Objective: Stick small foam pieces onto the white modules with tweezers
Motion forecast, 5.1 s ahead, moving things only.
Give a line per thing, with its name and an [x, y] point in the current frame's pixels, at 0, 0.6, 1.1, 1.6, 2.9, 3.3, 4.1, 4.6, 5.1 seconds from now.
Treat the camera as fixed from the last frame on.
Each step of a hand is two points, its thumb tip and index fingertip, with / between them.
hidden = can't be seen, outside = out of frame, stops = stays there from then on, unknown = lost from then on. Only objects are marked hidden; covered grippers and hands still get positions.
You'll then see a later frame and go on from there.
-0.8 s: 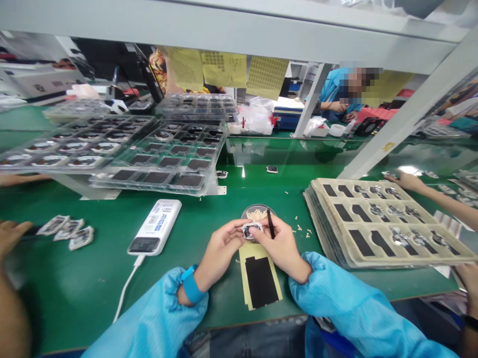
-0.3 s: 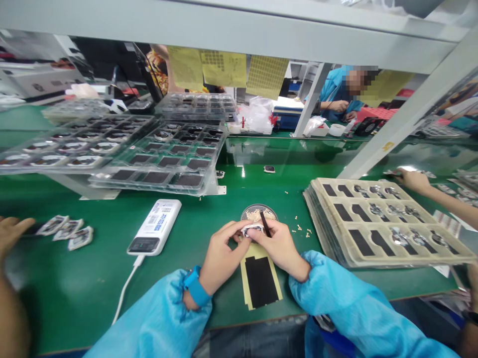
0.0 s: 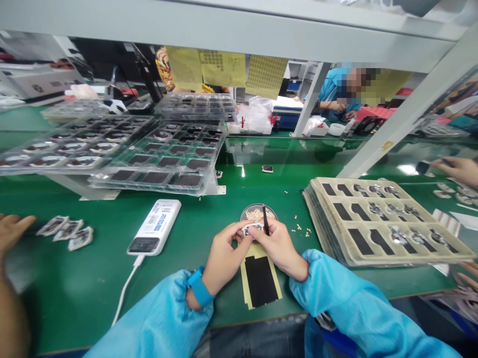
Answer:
black tweezers: [265, 220] [262, 219] [267, 228] [266, 216] [271, 232] [272, 234] [290, 231] [286, 237] [277, 240]
white module: [252, 229] [247, 229] [245, 232] [246, 229] [228, 178] stops
white module: [267, 169] [267, 169] [267, 169] [267, 169] [248, 244] [241, 243] [239, 246] stops
left hand: [252, 234]/[254, 223] [250, 233]/[251, 223] [245, 234]/[252, 223] [243, 227]/[247, 216] [253, 241]/[251, 236] [249, 246]/[249, 238] [253, 243]/[248, 240] stops
right hand: [248, 229]/[250, 228] [245, 229]/[248, 229] [253, 234]/[253, 231] [262, 222]/[260, 221] [261, 243]/[261, 239] [262, 242]/[264, 239] [275, 237]/[276, 235] [271, 243]/[269, 240] [265, 245]/[261, 242]

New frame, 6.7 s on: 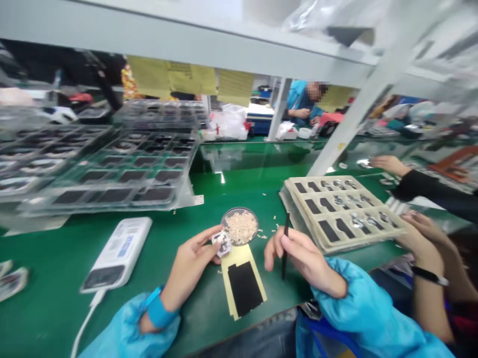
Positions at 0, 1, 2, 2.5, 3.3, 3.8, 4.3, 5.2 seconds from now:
black tweezers: [285, 245] [326, 179] [243, 225] [237, 233] [250, 223] [254, 216] [243, 228] [246, 223]
white module: [222, 243] [231, 259] [224, 257] [230, 266] [211, 256] [214, 249] [217, 243] [222, 237]
small round circuit board: hidden hidden hidden [235, 240] [232, 237] [237, 228] [231, 237] hidden
left hand: [225, 240]/[223, 226] [237, 250]/[236, 247] [234, 246]/[234, 247] [235, 255]/[241, 254] [225, 240]/[229, 236] [219, 235]/[226, 232] [216, 232]/[224, 230] [227, 245]/[228, 227]
right hand: [286, 236]/[282, 252] [323, 180]/[323, 178] [226, 243]/[239, 232] [223, 254]/[224, 240] [233, 232]/[236, 235] [238, 226]/[238, 223] [230, 243]/[235, 246] [232, 234]/[239, 244]

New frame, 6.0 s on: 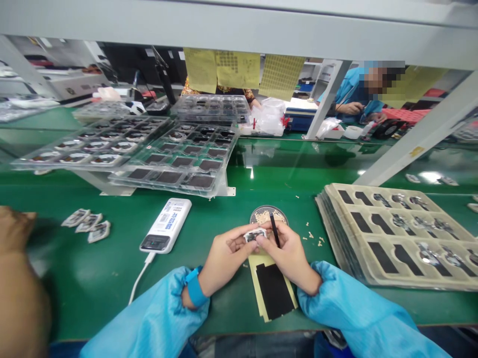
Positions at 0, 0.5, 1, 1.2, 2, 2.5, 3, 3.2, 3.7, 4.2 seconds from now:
black tweezers: [275, 231] [276, 227] [278, 231] [271, 238] [279, 220] [287, 217] [278, 235] [274, 237] [285, 232] [290, 233]
white module: [255, 236] [261, 236] [255, 238] [253, 238] [241, 177] stops
white module: hidden hidden hidden hidden hidden hidden hidden [211, 151] [255, 252] [255, 248]
left hand: [258, 243]/[259, 225] [261, 243]/[263, 230] [255, 241]/[260, 226] [255, 241]/[261, 226] [275, 199]/[270, 181] [184, 131]/[176, 130] [186, 115]/[174, 114] [213, 148]/[216, 144] [259, 247]/[262, 247] [259, 244]/[260, 239]
right hand: [259, 239]/[262, 228] [257, 237]/[261, 239] [264, 236]/[262, 231] [263, 241]/[260, 237] [275, 224]/[274, 227] [282, 223]/[290, 239] [267, 245]/[267, 246] [266, 250]/[266, 246] [272, 240]/[274, 240] [272, 241]/[272, 238]

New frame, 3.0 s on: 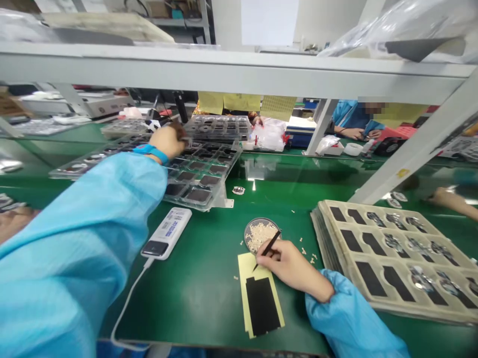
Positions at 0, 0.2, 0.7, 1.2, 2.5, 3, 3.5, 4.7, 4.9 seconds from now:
black tweezers: [267, 249] [264, 250] [274, 245] [278, 247] [275, 247] [279, 241] [389, 203] [266, 250] [271, 243]
white module: hidden [208, 169] [246, 264] [246, 260] [245, 258] [243, 250] [246, 250] [243, 254] [242, 250]
left hand: [192, 136]/[182, 134] [209, 167]/[213, 163] [250, 260]/[253, 260] [249, 257]/[252, 252] [249, 253]/[252, 248] [247, 247]/[248, 240] [246, 240]/[248, 237] [249, 244]/[249, 246] [243, 234]/[248, 241]
right hand: [255, 258]/[256, 259] [255, 263]/[256, 259] [260, 253]/[263, 253] [261, 254]/[260, 251] [259, 256]/[259, 250] [258, 249]/[262, 248] [374, 210]/[376, 214] [254, 251]/[247, 244] [258, 243]/[254, 233]

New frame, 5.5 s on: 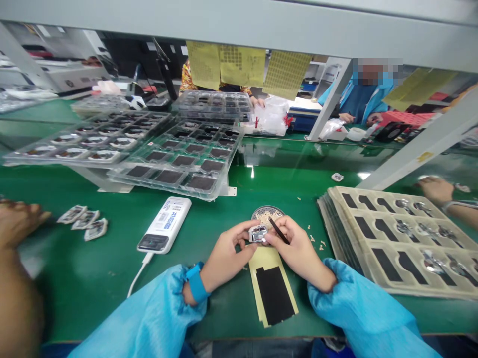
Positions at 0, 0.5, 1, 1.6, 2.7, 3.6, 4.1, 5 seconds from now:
black tweezers: [279, 231] [280, 229] [281, 229] [274, 229] [280, 232] [289, 217] [302, 214] [284, 244]
white module: [258, 235] [259, 235] [258, 235] [258, 234] [253, 232] [245, 215] [253, 172] [253, 172]
white module: [337, 177] [337, 177] [337, 177] [337, 177] [337, 177] [337, 177] [337, 177] [265, 251]
left hand: [257, 246]/[260, 224] [260, 243]/[261, 224] [261, 242]/[260, 223] [262, 240]/[265, 227] [256, 237]/[263, 227] [249, 215]/[249, 206] [308, 181]/[303, 172] [260, 231]/[261, 233]
right hand: [266, 235]/[274, 233] [266, 235]/[274, 233] [266, 235]/[273, 229] [258, 238]/[258, 231] [266, 236]/[265, 234] [285, 220]/[281, 218] [298, 222]/[301, 239] [272, 256]/[271, 251]

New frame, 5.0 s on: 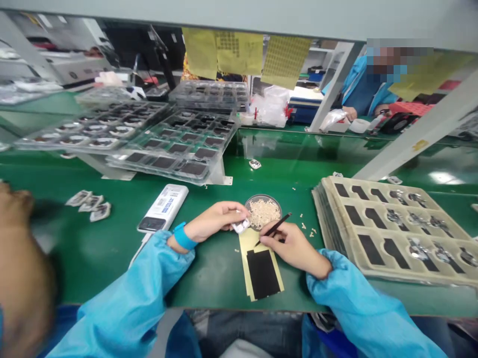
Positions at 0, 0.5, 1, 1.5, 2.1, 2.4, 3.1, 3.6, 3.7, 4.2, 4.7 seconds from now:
black tweezers: [273, 229] [270, 231] [272, 235] [272, 236] [270, 234] [272, 232] [407, 182] [403, 173] [362, 196] [272, 214] [269, 215]
white module: [240, 225] [237, 244] [236, 244] [236, 244] [237, 244] [237, 246] [250, 240] [240, 236] [239, 235] [230, 222] [240, 218]
small round circuit board: hidden hidden hidden hidden hidden hidden hidden [389, 181] [345, 196] [249, 224] hidden
left hand: [248, 215]/[251, 217] [244, 242]/[250, 239] [241, 241]/[250, 238] [241, 241]/[250, 238] [241, 246]/[249, 239] [242, 245]/[250, 240] [253, 233]/[253, 228] [244, 230]/[249, 225] [243, 230]/[249, 225] [244, 218]/[241, 217] [245, 223]/[248, 211]
right hand: [260, 239]/[261, 235] [259, 240]/[260, 238] [257, 240]/[254, 237] [257, 242]/[254, 238] [255, 245]/[254, 239] [257, 244]/[260, 240] [397, 193]/[402, 190] [385, 182]/[396, 184] [341, 198]/[350, 198] [253, 224]/[257, 230] [252, 220]/[257, 231]

